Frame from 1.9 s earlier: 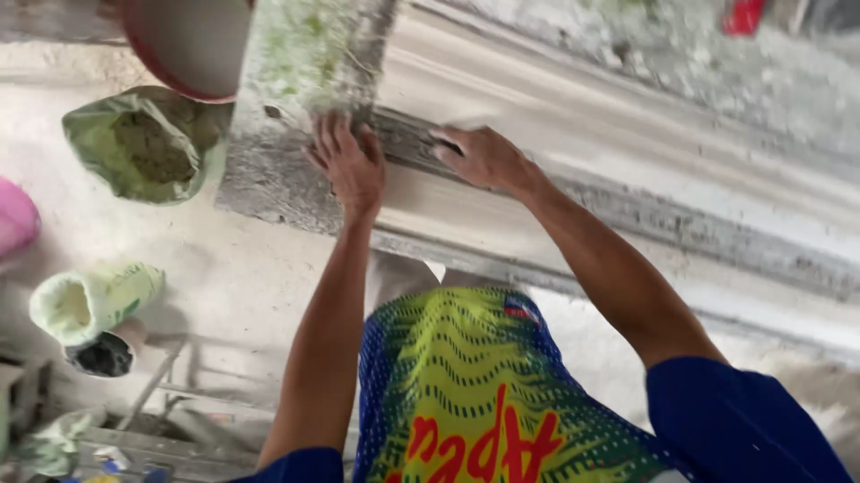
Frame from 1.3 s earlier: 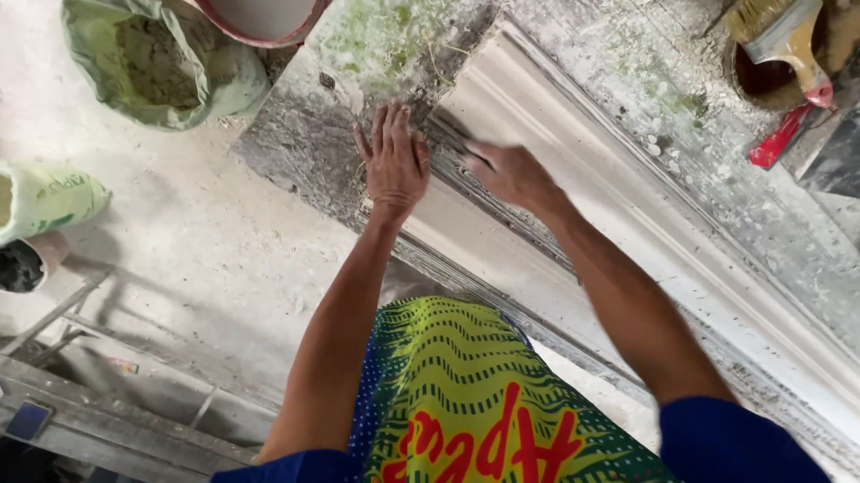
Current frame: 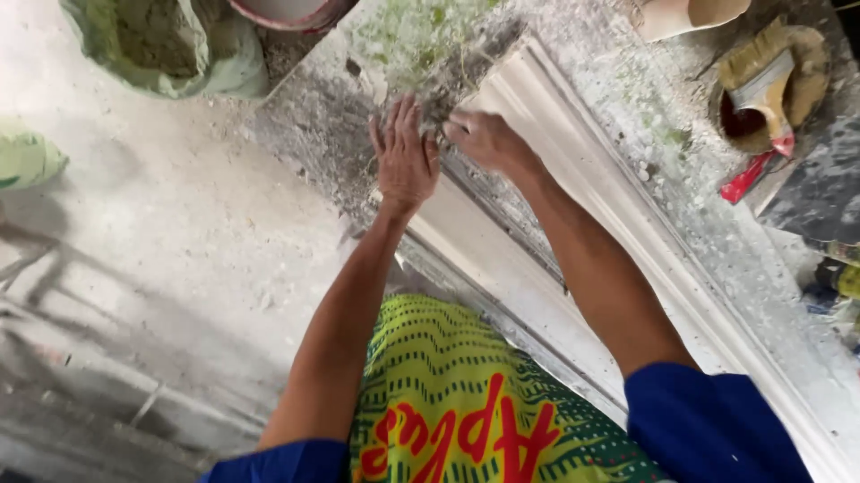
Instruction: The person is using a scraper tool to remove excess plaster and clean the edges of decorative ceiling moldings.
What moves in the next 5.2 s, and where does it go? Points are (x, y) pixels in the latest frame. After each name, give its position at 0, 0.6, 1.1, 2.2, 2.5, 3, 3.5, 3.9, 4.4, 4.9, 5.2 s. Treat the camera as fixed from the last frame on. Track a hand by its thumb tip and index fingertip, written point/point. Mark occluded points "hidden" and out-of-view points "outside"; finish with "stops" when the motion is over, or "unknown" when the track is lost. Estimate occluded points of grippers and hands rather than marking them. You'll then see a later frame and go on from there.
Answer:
metal scraper with red handle: (460, 130) (481, 148) (467, 126) (513, 191) (458, 212) (429, 268) (409, 275) (403, 286) (394, 316) (385, 325) (394, 321)
left hand: (428, 134)/(414, 104) (436, 135)/(423, 104) (435, 135)/(427, 107) (444, 145)/(446, 110) (441, 137)/(452, 94) (415, 109)/(407, 106) (446, 174)/(481, 181) (437, 178)/(468, 178) (441, 160)/(470, 155) (401, 102)/(429, 78) (394, 139)/(433, 116)
right hand: (452, 133)/(448, 123) (479, 161)/(474, 146) (474, 143)/(478, 146) (503, 208)/(502, 204) (446, 216)/(442, 200) (422, 271)/(421, 263) (412, 276)/(411, 266) (403, 292)/(402, 280) (391, 318)/(384, 307) (381, 327)/(373, 316) (388, 324)/(371, 317)

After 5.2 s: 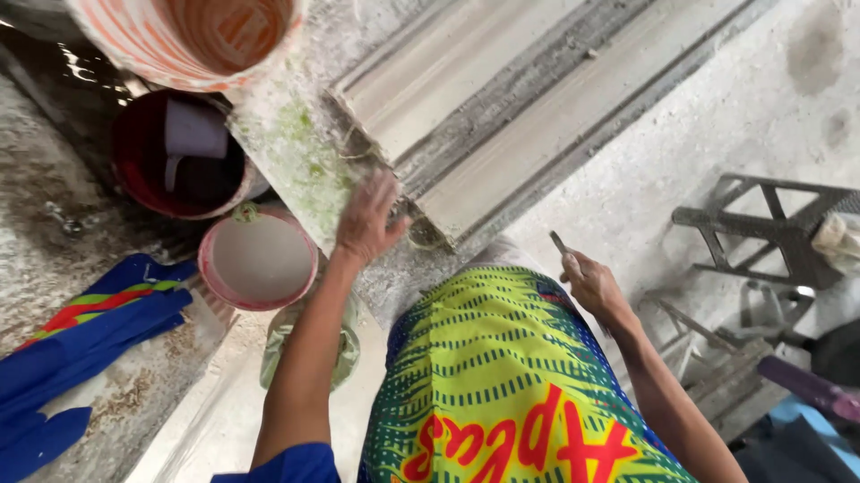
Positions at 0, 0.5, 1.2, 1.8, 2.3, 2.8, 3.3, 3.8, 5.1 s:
metal scraper with red handle: (563, 250) (559, 249) (534, 252) (431, 275) (435, 271) (369, 214) (391, 175) (499, 74) (438, 137)
left hand: (407, 214)/(393, 178) (401, 250)/(396, 219) (414, 249)/(405, 241) (334, 318)/(328, 314) (327, 263)/(316, 253) (318, 257)/(301, 248) (327, 212)/(293, 196) (344, 111)/(312, 93) (383, 89)/(359, 70)
right hand: (563, 257)/(553, 267) (560, 258)/(551, 265) (534, 263)/(531, 267) (439, 285)/(425, 267) (433, 284)/(419, 260) (354, 221)/(347, 199) (394, 147)/(400, 144) (507, 49)/(510, 53) (464, 106)/(445, 113)

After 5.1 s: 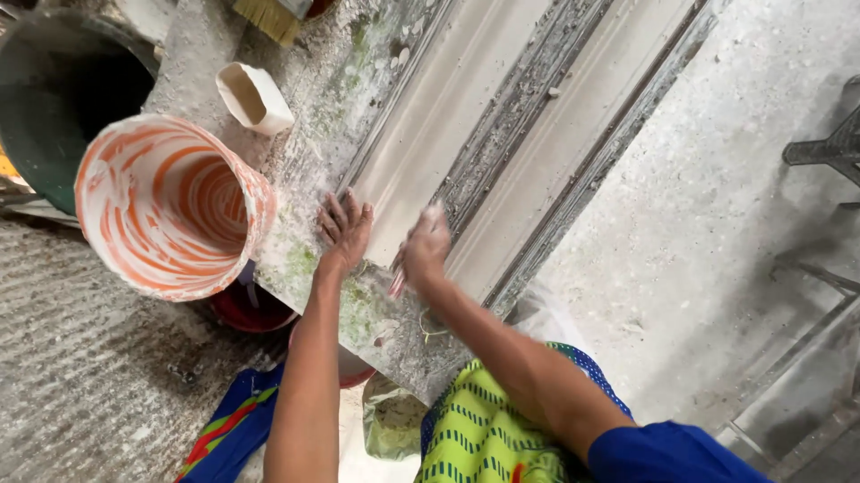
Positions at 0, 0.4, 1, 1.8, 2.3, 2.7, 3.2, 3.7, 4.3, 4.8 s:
metal scraper with red handle: (419, 241) (444, 196) (449, 151) (486, 110) (434, 191) (496, 92) (523, 69) (446, 191) (441, 177) (438, 183)
left hand: (367, 202)/(345, 189) (366, 200)/(347, 186) (363, 202)/(345, 185) (373, 186)/(336, 168) (372, 191)/(339, 171) stops
right hand: (434, 204)/(419, 216) (450, 169)/(450, 167) (444, 138)/(451, 138) (472, 94)/(478, 95) (424, 174)/(435, 168) (498, 57)/(488, 74) (532, 33)/(522, 47) (451, 159)/(441, 175) (441, 149)/(445, 146) (432, 151)/(439, 153)

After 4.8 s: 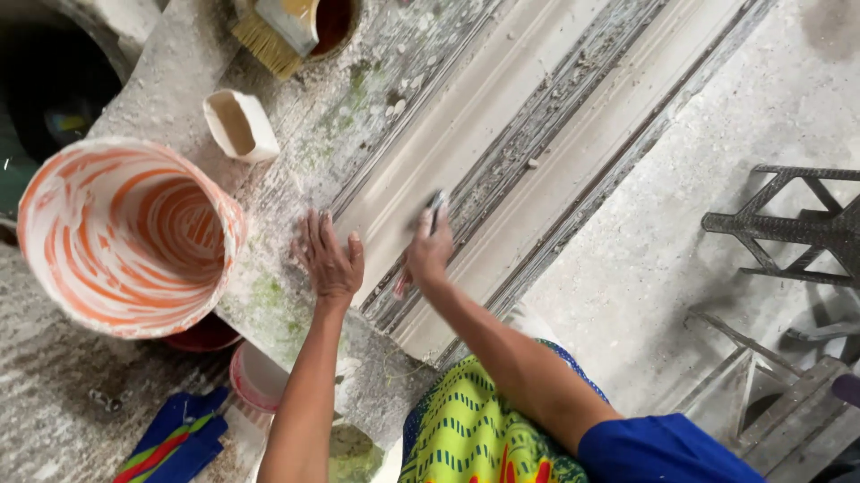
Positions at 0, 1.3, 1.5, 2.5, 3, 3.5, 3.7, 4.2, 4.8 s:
metal scraper with red handle: (425, 235) (465, 197) (557, 93) (516, 166) (417, 246) (506, 134) (489, 156) outside outside
left hand: (354, 234)/(328, 213) (384, 215)/(355, 190) (385, 215)/(356, 191) (379, 215)/(355, 192) (377, 216)/(354, 193) (382, 217)/(358, 195) (382, 216)/(356, 194) (399, 191)/(371, 170) (511, 71)/(482, 44)
right hand: (424, 206)/(427, 205) (483, 155)/(471, 163) (571, 54)/(559, 68) (521, 129)/(514, 136) (411, 222)/(427, 213) (503, 110)/(506, 118) (487, 130)/(493, 130) outside outside

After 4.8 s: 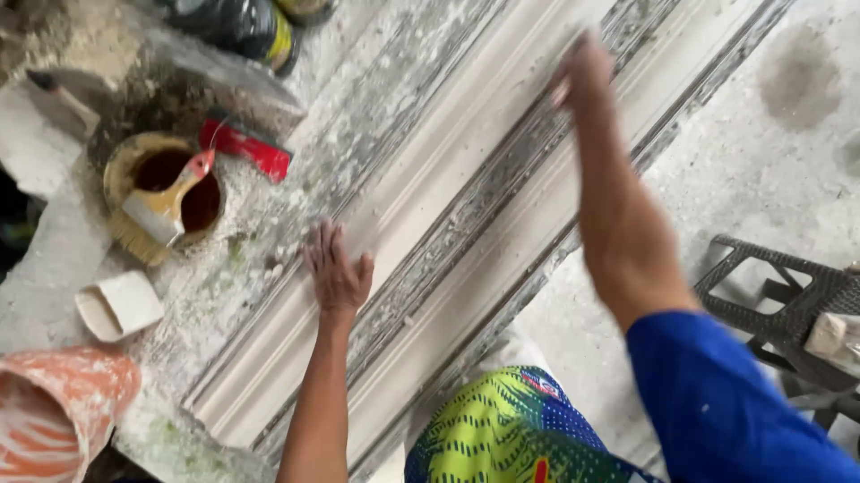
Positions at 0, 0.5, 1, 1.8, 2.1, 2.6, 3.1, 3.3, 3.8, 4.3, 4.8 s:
metal scraper with red handle: (574, 67) (406, 271) (446, 232) outside (575, 79) (544, 122) outside outside outside outside outside
left hand: (368, 258)/(339, 234) (358, 264)/(334, 239) (369, 260)/(343, 234) (408, 205)/(369, 183) (489, 133)/(449, 108) (480, 137)/(450, 109) (491, 133)/(450, 109) (489, 129)/(441, 114) outside outside (532, 26)/(527, 22)
right hand: (585, 48)/(563, 61) (408, 236)/(409, 242) (441, 191)/(463, 189) outside (585, 38)/(575, 54) (546, 75)/(540, 99) outside outside outside outside outside

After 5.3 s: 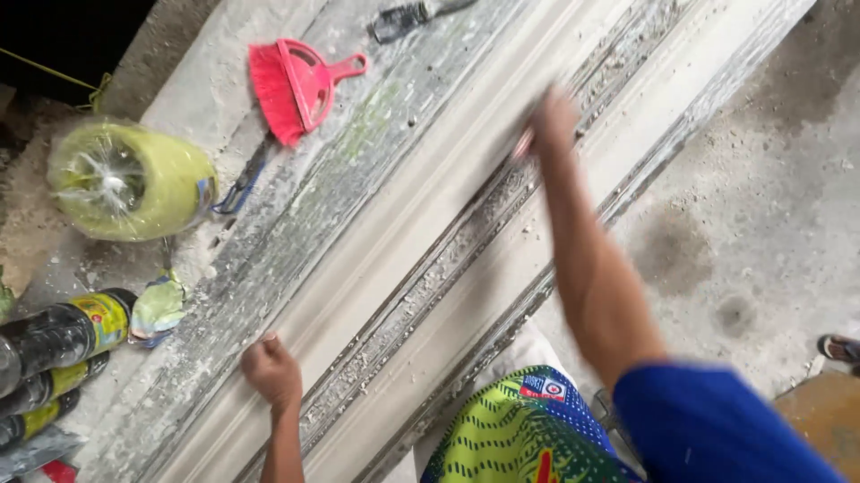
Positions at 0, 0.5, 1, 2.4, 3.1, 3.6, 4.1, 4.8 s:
metal scraper with red handle: (540, 121) (550, 123) (437, 236) outside outside (618, 51) (620, 49) outside
left hand: (272, 331)/(273, 345) (345, 269)/(319, 256) (343, 268)/(316, 253) (343, 261)/(319, 250) (468, 137)/(438, 115) (468, 140)/(438, 120) (492, 117)/(457, 99) (539, 76)/(501, 55)
right hand: (540, 95)/(531, 106) (533, 102)/(538, 111) (450, 208)/(445, 211) outside outside (616, 25)/(617, 32) outside/(629, 5) outside

